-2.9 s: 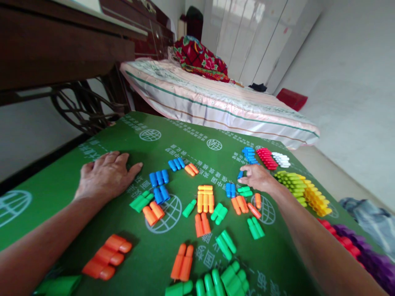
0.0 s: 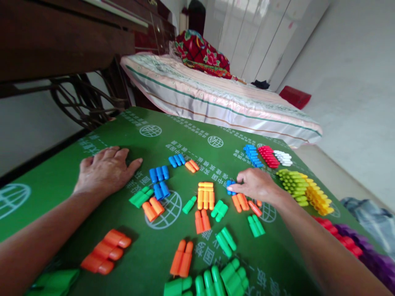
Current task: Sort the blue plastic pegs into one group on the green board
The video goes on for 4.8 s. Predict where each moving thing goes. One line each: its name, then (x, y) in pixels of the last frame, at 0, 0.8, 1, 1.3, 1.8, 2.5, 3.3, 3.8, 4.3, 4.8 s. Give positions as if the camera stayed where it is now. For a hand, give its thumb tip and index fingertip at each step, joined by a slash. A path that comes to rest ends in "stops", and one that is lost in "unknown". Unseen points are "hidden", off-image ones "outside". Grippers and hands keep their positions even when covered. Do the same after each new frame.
blue double peg block: (231, 187) (231, 178) (228, 174) (230, 172) (240, 167) (254, 161) (256, 162) (257, 163) (258, 163) hidden
right hand: (230, 189)/(238, 189) (234, 180)/(231, 182) (231, 177)/(231, 177) (225, 175)/(237, 179) unknown

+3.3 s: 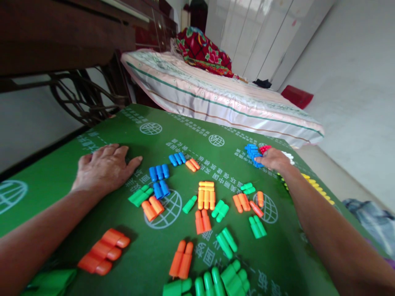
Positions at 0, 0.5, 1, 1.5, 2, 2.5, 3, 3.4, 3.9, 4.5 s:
blue double peg block: (161, 189) (161, 189) (161, 189) (161, 189) (162, 194) (188, 189) (231, 175) (229, 172) (258, 164) (261, 163)
right hand: (254, 158)/(263, 161) (257, 158)/(266, 165) (260, 154)/(265, 164) (206, 170)/(209, 173) (157, 193)/(172, 194) (187, 188)/(194, 190) (232, 170)/(237, 177) (232, 180)/(229, 171) (254, 168)/(261, 169) (260, 166)/(266, 169)

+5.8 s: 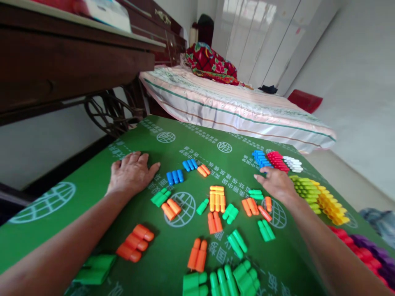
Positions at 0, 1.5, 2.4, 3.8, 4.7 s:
blue triple peg block: (190, 164) (244, 181) (239, 179) (268, 167) (268, 167)
right hand: (255, 176)/(258, 173) (239, 169)/(245, 180) (240, 186)/(244, 177) (265, 164)/(274, 169) (268, 165)/(277, 172)

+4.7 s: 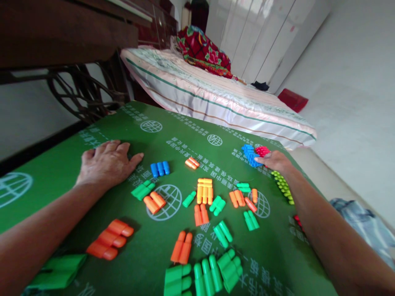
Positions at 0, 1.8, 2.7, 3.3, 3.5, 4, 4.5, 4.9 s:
blue triple peg block: (160, 169) (160, 169) (160, 169) (161, 168) (162, 169) (182, 169) (179, 170) (183, 173)

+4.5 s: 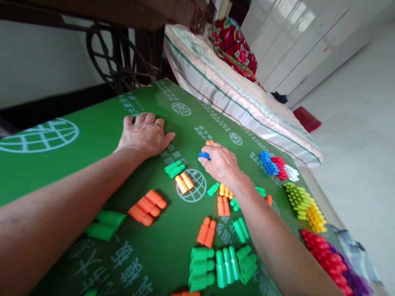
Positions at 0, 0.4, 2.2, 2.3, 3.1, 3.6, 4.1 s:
blue triple peg block: (204, 156) (207, 160) (267, 155) stops
right hand: (200, 160)/(202, 157) (205, 167)/(203, 160) (271, 160)/(274, 157) stops

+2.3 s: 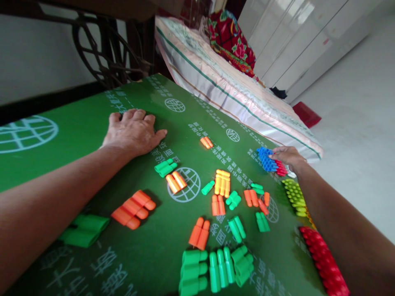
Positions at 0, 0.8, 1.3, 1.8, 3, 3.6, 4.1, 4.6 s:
blue triple peg block: (265, 152) (265, 152) (265, 152) (265, 152) (256, 143) (264, 142) (272, 141) (269, 154)

